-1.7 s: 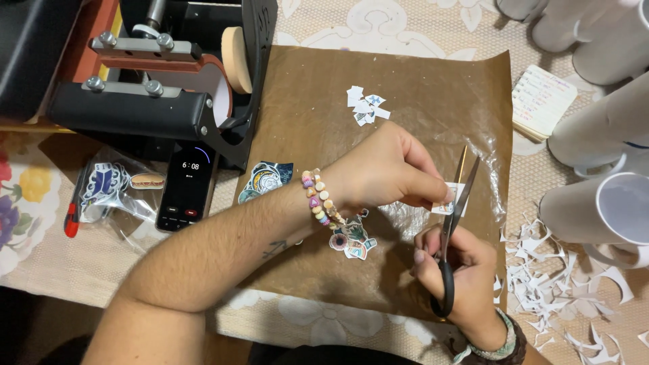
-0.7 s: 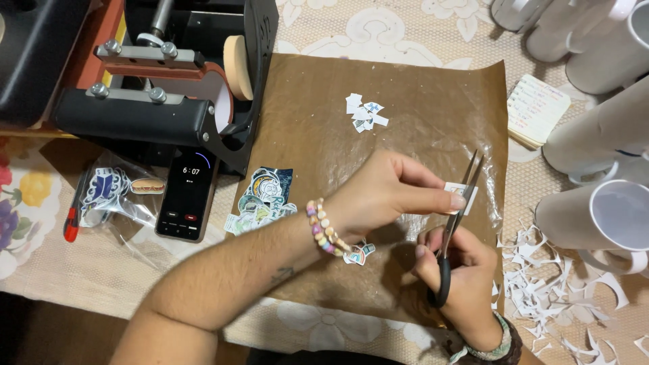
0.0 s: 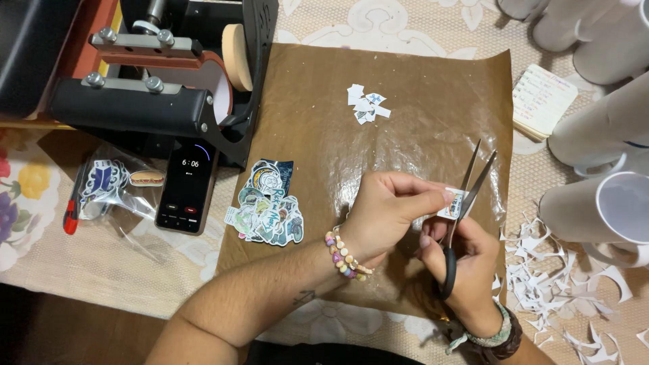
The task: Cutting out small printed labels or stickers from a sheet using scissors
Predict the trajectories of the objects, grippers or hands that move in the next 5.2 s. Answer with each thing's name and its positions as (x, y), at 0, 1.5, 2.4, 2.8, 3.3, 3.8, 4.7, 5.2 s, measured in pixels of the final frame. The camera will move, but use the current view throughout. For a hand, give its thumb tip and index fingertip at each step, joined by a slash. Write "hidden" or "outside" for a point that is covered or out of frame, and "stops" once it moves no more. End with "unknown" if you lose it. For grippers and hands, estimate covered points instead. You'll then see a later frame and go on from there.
black-handled scissors: (452, 224) (453, 225) (451, 227) (444, 229) (446, 224) (446, 224) (439, 219) (449, 220)
small square printed sticker: (453, 205) (449, 205) (443, 207) (431, 205) (436, 199) (441, 193) (426, 163) (444, 191)
left hand: (452, 198)/(453, 203) (455, 198)/(451, 214) (442, 200)/(445, 198) (435, 201)/(428, 201) (449, 188)/(443, 191) (444, 193)/(438, 214) (425, 166)/(429, 164) (447, 192)/(436, 217)
right hand: (423, 236)/(435, 244) (425, 240)/(435, 248) (423, 244)/(434, 247) (419, 252)/(427, 257) (421, 247)/(431, 254) (418, 246)/(427, 255) (414, 247)/(418, 198) (417, 236)/(428, 243)

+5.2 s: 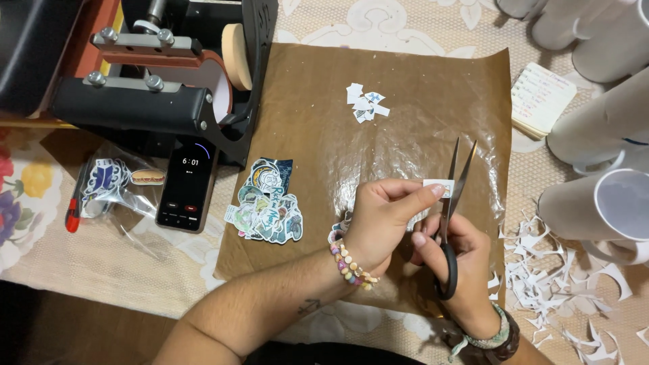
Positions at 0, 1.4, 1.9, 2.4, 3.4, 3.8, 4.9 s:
black-handled scissors: (446, 218) (446, 219) (445, 218) (447, 220) (438, 228) (450, 221) (448, 221)
left hand: (443, 189)/(432, 214) (442, 191)/(439, 190) (442, 192)/(443, 191) (446, 200)/(429, 227) (431, 204)/(428, 201) (452, 199)/(435, 232) (446, 202)/(429, 234)
right hand: (414, 234)/(425, 241) (416, 237)/(427, 243) (417, 237)/(426, 243) (418, 237)/(427, 243) (411, 250)/(423, 257) (419, 240)/(428, 248) (418, 238)/(430, 243)

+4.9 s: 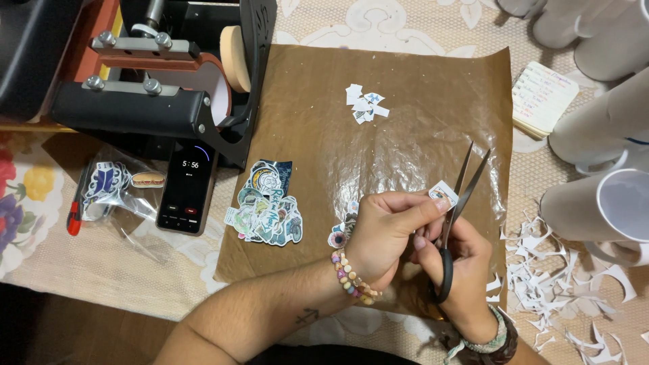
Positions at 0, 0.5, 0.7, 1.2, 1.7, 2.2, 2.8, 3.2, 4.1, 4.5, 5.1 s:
black-handled scissors: (449, 221) (443, 222) (440, 225) (437, 228) (436, 226) (441, 217) (442, 219) (444, 215) (446, 216) (446, 216) (440, 218)
small square printed sticker: (443, 195) (439, 192) (437, 194) (434, 193) (433, 192) (440, 188) (440, 198) (442, 197) (441, 204) (441, 204) (432, 204)
left hand: (446, 203)/(429, 234) (439, 200)/(430, 212) (435, 203)/(434, 199) (430, 201)/(429, 197) (431, 202)/(425, 196) (436, 188)/(438, 185) (440, 196)/(437, 204) (443, 193)/(442, 204) (439, 202)/(438, 206) (441, 201)/(437, 208) (438, 202)/(436, 212)
right hand: (419, 239)/(431, 244) (414, 245)/(425, 250) (409, 248)/(423, 255) (408, 249)/(421, 256) (406, 250)/(420, 255) (412, 240)/(421, 246) (414, 239)/(425, 244) (417, 237)/(427, 243) (415, 234)/(426, 245) (420, 238)/(427, 248) (416, 242)/(424, 250)

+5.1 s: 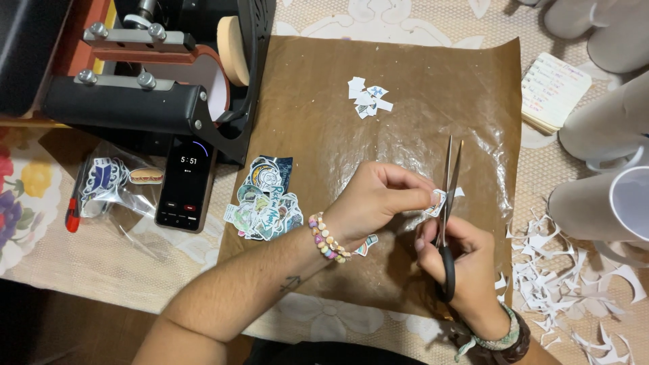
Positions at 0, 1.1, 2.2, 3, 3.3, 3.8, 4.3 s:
black-handled scissors: (444, 216) (442, 220) (441, 218) (449, 212) (478, 199) (437, 227) (438, 224)
small square printed sticker: (436, 203) (431, 195) (439, 198) (440, 196) (434, 193) (426, 211) (429, 209)
white sticker border offcut: (458, 193) (458, 189) (464, 191) (444, 182) (437, 178) stops
left hand: (442, 201)/(440, 211) (437, 185)/(436, 182) (430, 197)/(437, 194) (434, 194)/(438, 193) (426, 194)/(427, 189) (420, 205)/(423, 204) (425, 206)/(429, 206)
right hand: (419, 240)/(427, 249) (413, 246)/(425, 254) (414, 241)/(424, 253) (417, 236)/(431, 250) (437, 212)/(443, 209) (406, 251)/(418, 254) (408, 249)/(417, 250)

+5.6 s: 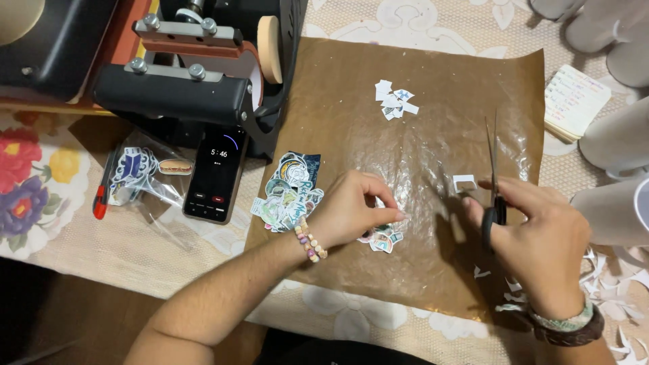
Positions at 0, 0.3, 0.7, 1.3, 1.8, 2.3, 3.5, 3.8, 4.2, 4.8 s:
black-handled scissors: (495, 188) (475, 168) (451, 170) (587, 243) (472, 189) (478, 195) (499, 172) (500, 177) (504, 182) (515, 192)
white sticker with dark green figure: hidden hidden hidden hidden hidden hidden (440, 178) (451, 188) (449, 192) (457, 201)
left hand: (404, 215)/(394, 215) (383, 219)/(372, 212) (373, 181)/(367, 187) (367, 169)/(364, 173) (415, 123)/(411, 126) (420, 127)/(415, 136) (431, 183)/(432, 167) (448, 186)/(440, 178) (424, 162)/(428, 181) (442, 171)/(443, 174)
right hand: (470, 201)/(489, 184) (473, 198)/(475, 179) (480, 194)/(467, 190) (606, 288)/(607, 255) (443, 211)/(452, 204) (449, 211)/(457, 208) (453, 189)/(476, 187) (454, 194)/(475, 194) (459, 200)/(480, 198) (466, 211)/(488, 209)

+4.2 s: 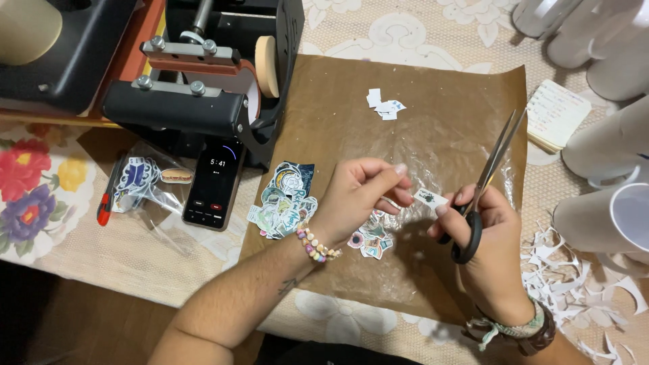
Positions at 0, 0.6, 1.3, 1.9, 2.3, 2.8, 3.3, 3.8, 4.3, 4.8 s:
black-handled scissors: (481, 189) (490, 198) (519, 206) (466, 251) (460, 244) (463, 242) (462, 241) (456, 257) (472, 242) (474, 242)
white sticker with dark green figure: (430, 199) (437, 207) (471, 219) (469, 205) (465, 206) (461, 216) (458, 219) (448, 229) (472, 213) (478, 220)
left hand: (405, 170)/(410, 188) (422, 178)/(424, 181) (465, 210)/(463, 213) (466, 209)/(456, 219) (461, 210)/(455, 221) (452, 226)/(450, 236) (451, 228)/(446, 236) (437, 235)/(440, 235) (469, 224)/(466, 228) (469, 228)/(460, 239)
right hand: (439, 206)/(459, 204) (446, 216)/(466, 214) (472, 223)/(491, 221) (428, 275)/(442, 275) (422, 263)/(437, 270) (427, 262)/(444, 267) (421, 260)/(443, 269) (425, 276)/(436, 282) (436, 259)/(446, 270) (437, 257)/(452, 270)

